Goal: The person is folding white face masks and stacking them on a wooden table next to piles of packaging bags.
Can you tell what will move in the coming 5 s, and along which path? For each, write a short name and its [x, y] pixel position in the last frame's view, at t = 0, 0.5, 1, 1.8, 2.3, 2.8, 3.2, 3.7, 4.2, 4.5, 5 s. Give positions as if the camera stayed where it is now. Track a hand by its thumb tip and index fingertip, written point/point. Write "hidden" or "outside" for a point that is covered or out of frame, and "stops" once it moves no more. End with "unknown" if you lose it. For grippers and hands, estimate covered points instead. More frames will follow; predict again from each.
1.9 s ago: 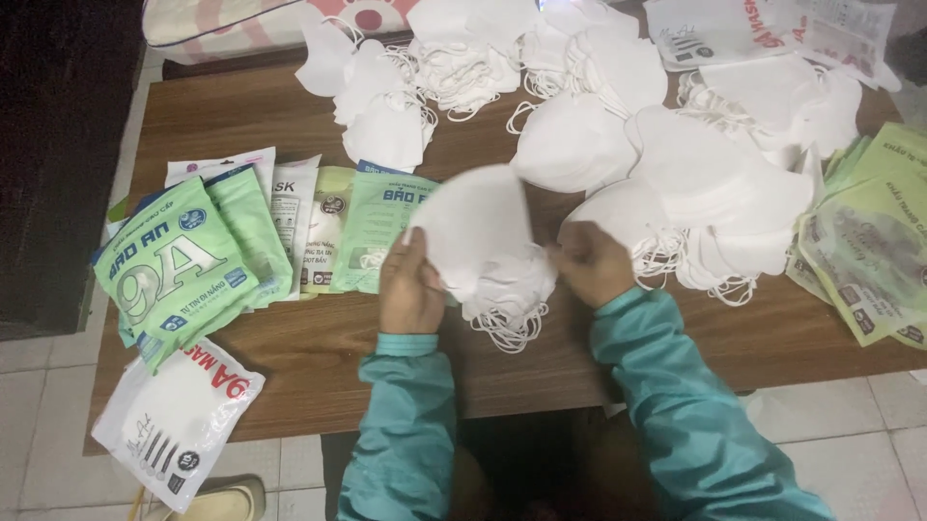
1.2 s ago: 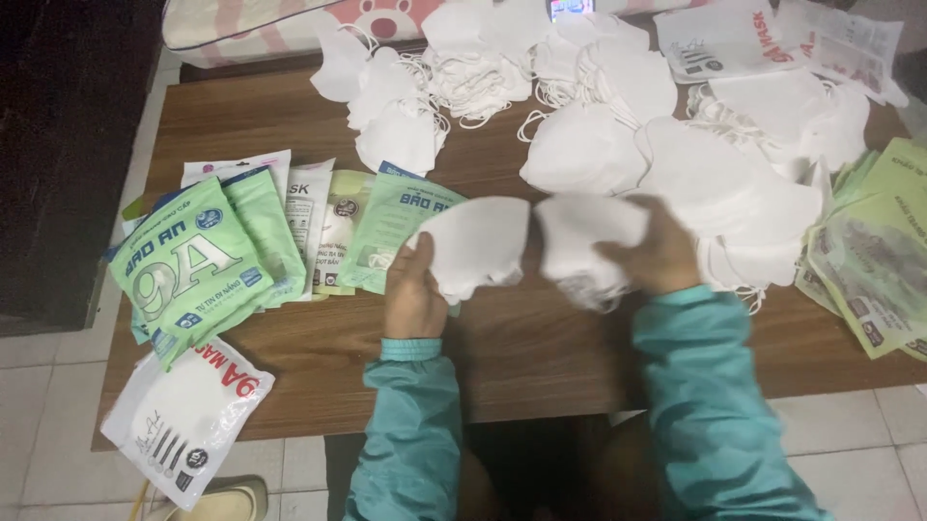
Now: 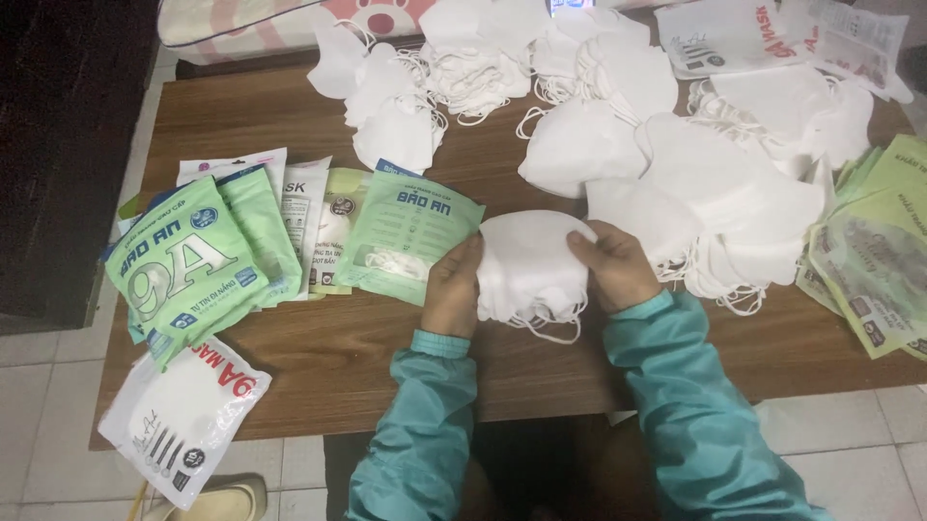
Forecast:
stack of white face masks: [514, 278] [495, 272] [515, 275] [525, 268] [527, 276] [519, 270] [528, 285] [521, 274] [516, 273] [521, 292] [529, 277]
white face mask: [536, 253] [556, 238] [525, 260] hidden hidden hidden hidden hidden hidden hidden hidden
white face mask: hidden hidden hidden hidden [622, 208] [612, 213] [540, 266] hidden hidden hidden hidden
white face mask: hidden hidden hidden hidden hidden hidden hidden [627, 216] [600, 233] [542, 266] hidden
left hand: [485, 233]/[490, 226] [463, 239]/[472, 231] [465, 221]/[473, 222] [490, 250]/[499, 236] [496, 254]/[506, 240] [495, 240]/[498, 235] [510, 245]/[511, 243] [487, 244]/[494, 241] [492, 242]/[490, 236] [510, 242]/[501, 238] [503, 245]/[504, 239]
right hand: [563, 232]/[561, 225] [596, 221]/[592, 213] [552, 244]/[555, 235] [640, 229]/[673, 195] [640, 226]/[650, 208] [627, 222]/[647, 193] [555, 274]/[564, 232] [630, 240]/[674, 205] [632, 219]/[639, 206] [579, 244]/[583, 231] [641, 233]/[680, 197]

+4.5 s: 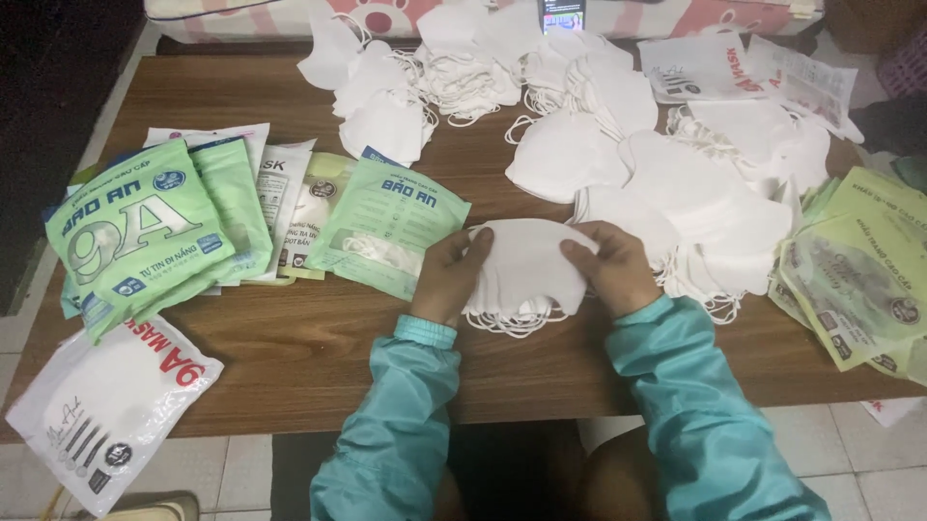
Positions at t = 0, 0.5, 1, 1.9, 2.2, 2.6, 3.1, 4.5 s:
white face mask: hidden [616, 219] [620, 220] [538, 260] [521, 261] hidden hidden hidden
white face mask: hidden hidden hidden hidden hidden [615, 220] [617, 219] [510, 262]
left hand: [500, 226]/[488, 228] [490, 233]/[490, 232] [488, 241]/[483, 238] [487, 234]/[479, 235] [483, 237]/[483, 233] [463, 239]/[451, 201] [469, 242]/[482, 231] [477, 240]/[471, 237]
right hand: [564, 244]/[568, 232] [624, 239]/[661, 207] [622, 246]/[673, 209] [579, 244]/[582, 232] [572, 235]/[578, 225] [628, 241]/[673, 214] [631, 244]/[672, 212] [602, 225]/[616, 207]

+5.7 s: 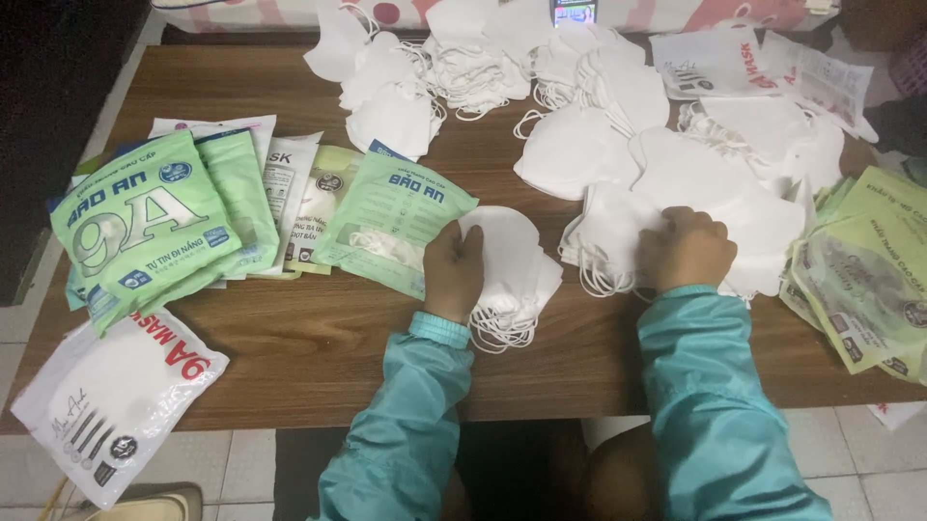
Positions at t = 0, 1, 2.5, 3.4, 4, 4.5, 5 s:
white face mask: [620, 221] [536, 256] hidden hidden hidden hidden hidden
white face mask: hidden hidden [623, 222] [626, 210] [519, 257] hidden hidden
left hand: [473, 226]/[469, 220] [494, 223]/[505, 223] [478, 235]/[488, 220] [485, 231]/[484, 224] [490, 230]/[474, 227] [481, 230]/[476, 226] [485, 223]/[477, 217]
right hand: [650, 238]/[672, 219] [573, 234]/[568, 228] [628, 249]/[673, 218] [650, 213]/[663, 204] [563, 241]/[572, 218] [634, 242]/[669, 212] [645, 218]/[649, 209]

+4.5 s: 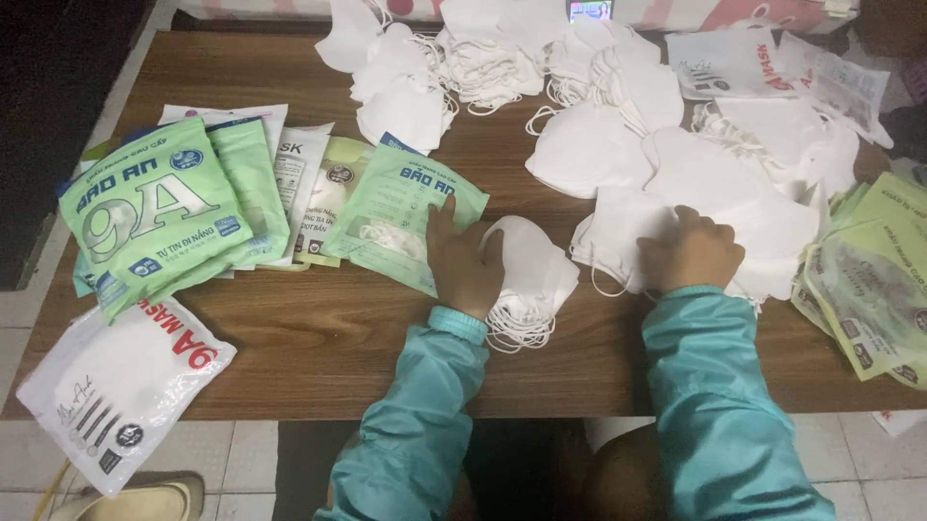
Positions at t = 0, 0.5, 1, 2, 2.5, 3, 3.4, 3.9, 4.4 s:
stack of white face masks: [532, 271] [527, 265] [588, 261] [518, 274] [512, 272] [523, 283] [530, 273] [533, 278] [526, 280]
white face mask: [630, 227] [618, 229] [593, 243] hidden hidden hidden hidden hidden hidden
white face mask: hidden hidden hidden [611, 253] [613, 238] [561, 256] [529, 256] hidden hidden
left hand: [493, 228]/[488, 223] [497, 221]/[489, 214] [555, 212]/[540, 202] [470, 216]/[471, 202] [456, 224]/[447, 214] [497, 237]/[477, 233] [519, 248]/[499, 230] [495, 247]/[506, 217] [493, 253]/[506, 237]
right hand: [645, 243]/[682, 214] [659, 220]/[663, 211] [638, 231]/[639, 223] [620, 264]/[638, 236] [643, 227]/[642, 223] [595, 259]/[596, 250] [542, 274]/[545, 264] [631, 247]/[675, 217] [660, 237]/[676, 230]

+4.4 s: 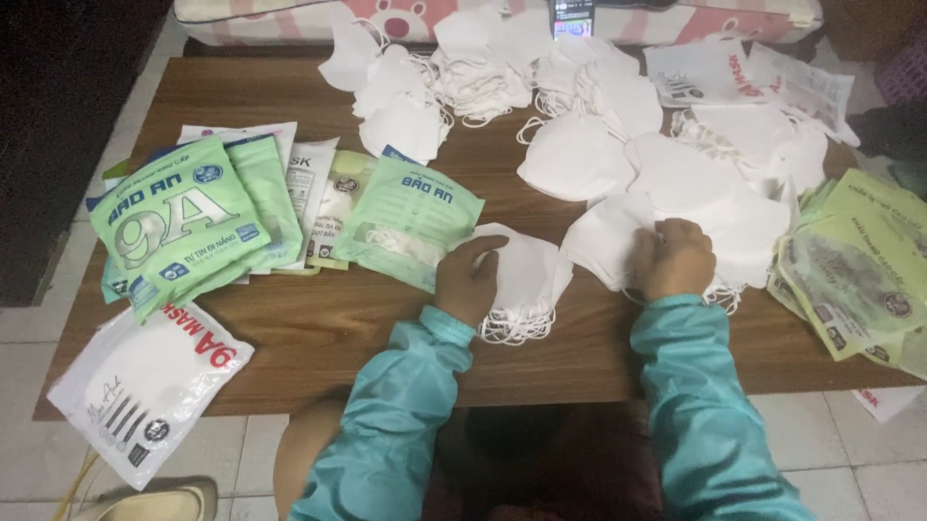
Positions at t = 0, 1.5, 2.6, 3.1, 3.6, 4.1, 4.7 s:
white face mask: [605, 239] [528, 263] hidden hidden hidden hidden hidden
white face mask: hidden [603, 240] [525, 258] hidden hidden hidden hidden
white face mask: hidden hidden hidden [608, 239] [598, 233] [524, 268] hidden
left hand: [493, 253]/[504, 238] [495, 245]/[484, 241] [486, 238]/[491, 234] [488, 255]/[470, 214] [508, 243]/[501, 239] [495, 242]/[492, 239] [511, 252]/[496, 251]
right hand: [646, 234]/[660, 228] [633, 248]/[653, 229] [576, 254]/[590, 241] [629, 251]/[642, 237] [615, 243]/[623, 235] [560, 259]/[555, 249] [633, 241]/[641, 201]

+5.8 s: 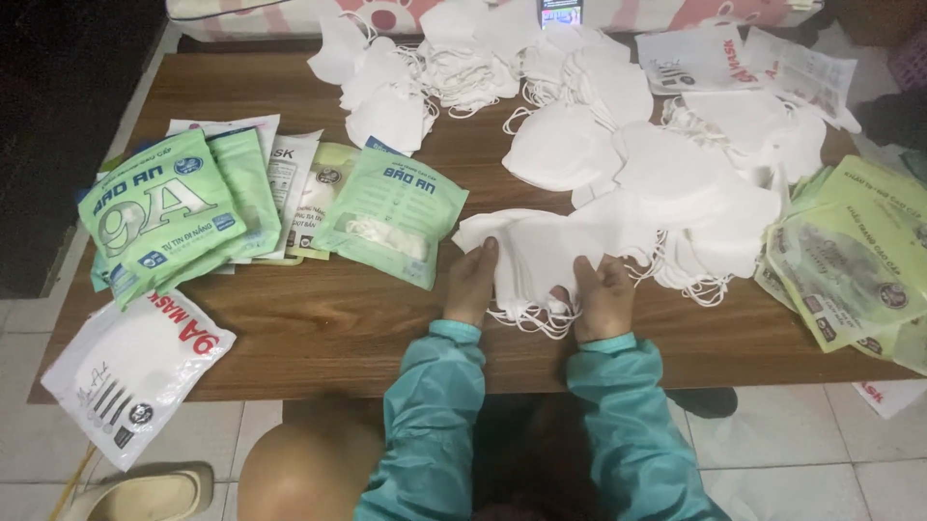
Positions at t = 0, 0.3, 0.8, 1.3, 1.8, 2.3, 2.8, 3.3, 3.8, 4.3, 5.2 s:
white face mask: [553, 252] [549, 251] [542, 257] [545, 258] [604, 253] [532, 260] hidden hidden hidden hidden hidden
white face mask: hidden hidden hidden hidden hidden hidden [606, 223] [625, 227] [541, 257] hidden hidden
white face mask: hidden hidden hidden hidden hidden hidden hidden hidden hidden [622, 218] [535, 249]
left hand: [490, 242]/[489, 251] [506, 247]/[503, 247] [502, 246]/[500, 245] [498, 244]/[495, 248] [496, 249]/[498, 248] [507, 252]/[500, 247] [497, 243]/[484, 218] [502, 243]/[506, 229] [514, 239]/[509, 239] [506, 242]/[507, 244] [507, 244]/[477, 225]
right hand: [579, 255]/[584, 257] [570, 260]/[570, 260] [562, 269]/[561, 270] [562, 268]/[564, 265] [637, 277]/[643, 279] [559, 267]/[573, 261] [608, 223]/[635, 171] [649, 208]/[655, 198] [583, 232]/[581, 211] [642, 240]/[632, 228] [563, 288]/[543, 259]

